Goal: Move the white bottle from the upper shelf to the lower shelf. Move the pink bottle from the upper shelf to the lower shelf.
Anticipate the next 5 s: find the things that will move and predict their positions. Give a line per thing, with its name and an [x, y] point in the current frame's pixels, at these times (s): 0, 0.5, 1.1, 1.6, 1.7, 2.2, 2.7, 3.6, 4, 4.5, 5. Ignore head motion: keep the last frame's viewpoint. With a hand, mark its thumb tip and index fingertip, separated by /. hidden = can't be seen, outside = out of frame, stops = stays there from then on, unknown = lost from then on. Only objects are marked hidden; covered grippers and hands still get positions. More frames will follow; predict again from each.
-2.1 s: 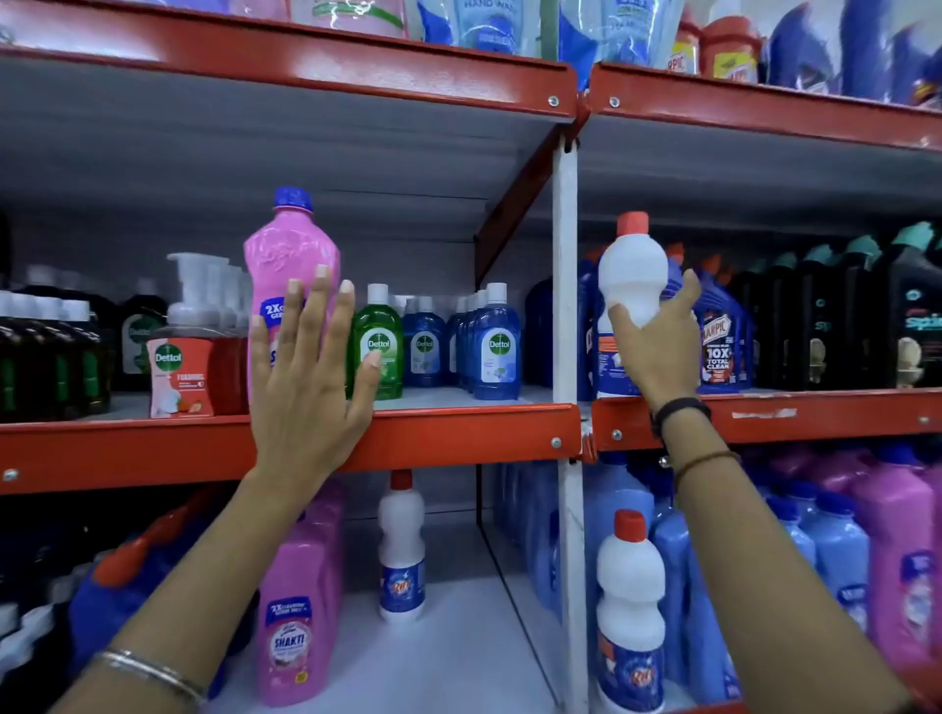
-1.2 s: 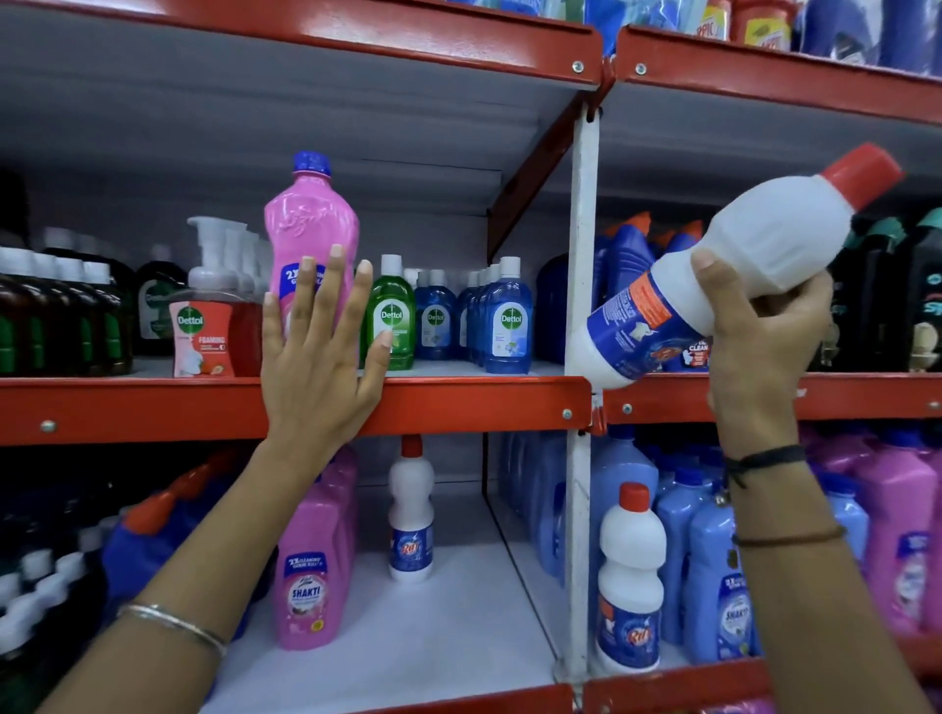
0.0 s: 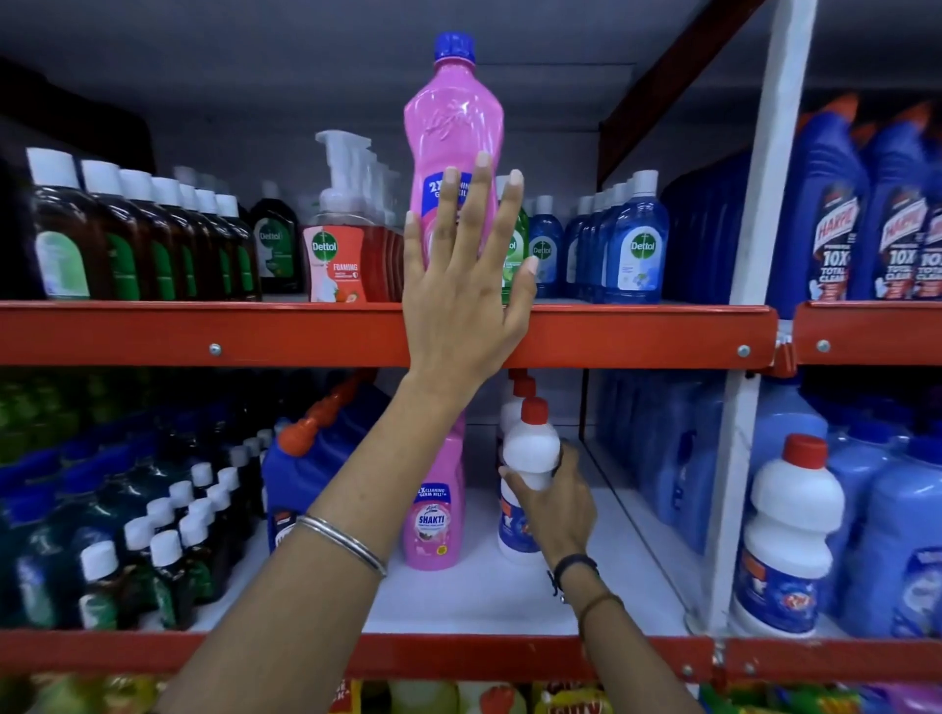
white bottle with red cap: [787, 537] [787, 537] [787, 537] [789, 536] [790, 537] [786, 519] [553, 518] [531, 523] stops
pink bottle with blue cap: [453, 166] [453, 166] [453, 166] [453, 166] [453, 166] [453, 166] [453, 166] [453, 166] [453, 166] [453, 178] [560, 114]
left hand: [524, 256]/[504, 175] [525, 256]/[505, 175] [528, 257]/[508, 176] [524, 258]/[511, 172] [525, 255]/[510, 173] [523, 255]/[509, 172] [523, 255]/[505, 177] [527, 255]/[509, 182] [440, 267]/[412, 189] [336, 275]/[306, 191] [338, 277]/[308, 195]
right hand: [501, 470]/[549, 448] [498, 464]/[552, 440] [686, 468]/[716, 455] [761, 529]/[821, 508] [756, 524]/[824, 517] [740, 505]/[834, 492] [517, 510]/[579, 484] [504, 514]/[560, 492] [519, 432]/[584, 401] [390, 221]/[499, 194] [441, 142]/[567, 145]

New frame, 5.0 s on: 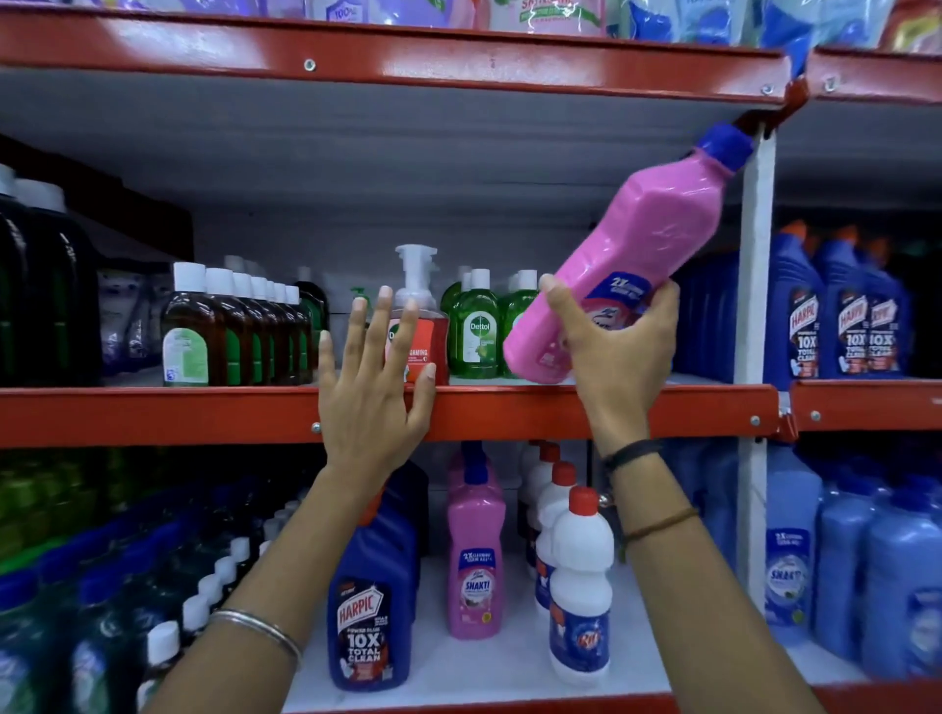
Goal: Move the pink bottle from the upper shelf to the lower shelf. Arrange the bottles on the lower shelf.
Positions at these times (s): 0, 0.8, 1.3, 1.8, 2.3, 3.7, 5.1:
pink bottle with blue cap: [626, 256] [493, 573] [480, 582] stops
left hand: [426, 365]/[407, 301] [425, 362]/[406, 302] [426, 365]/[405, 303] [432, 402]/[414, 348] [563, 585]/[562, 561] [449, 609]/[455, 571] [308, 610]/[327, 557]
right hand: [546, 277]/[623, 272] [444, 593]/[516, 562] [439, 608]/[508, 574] [488, 613]/[532, 580] [682, 586]/[623, 575] [568, 607]/[514, 588] [437, 597]/[407, 575]

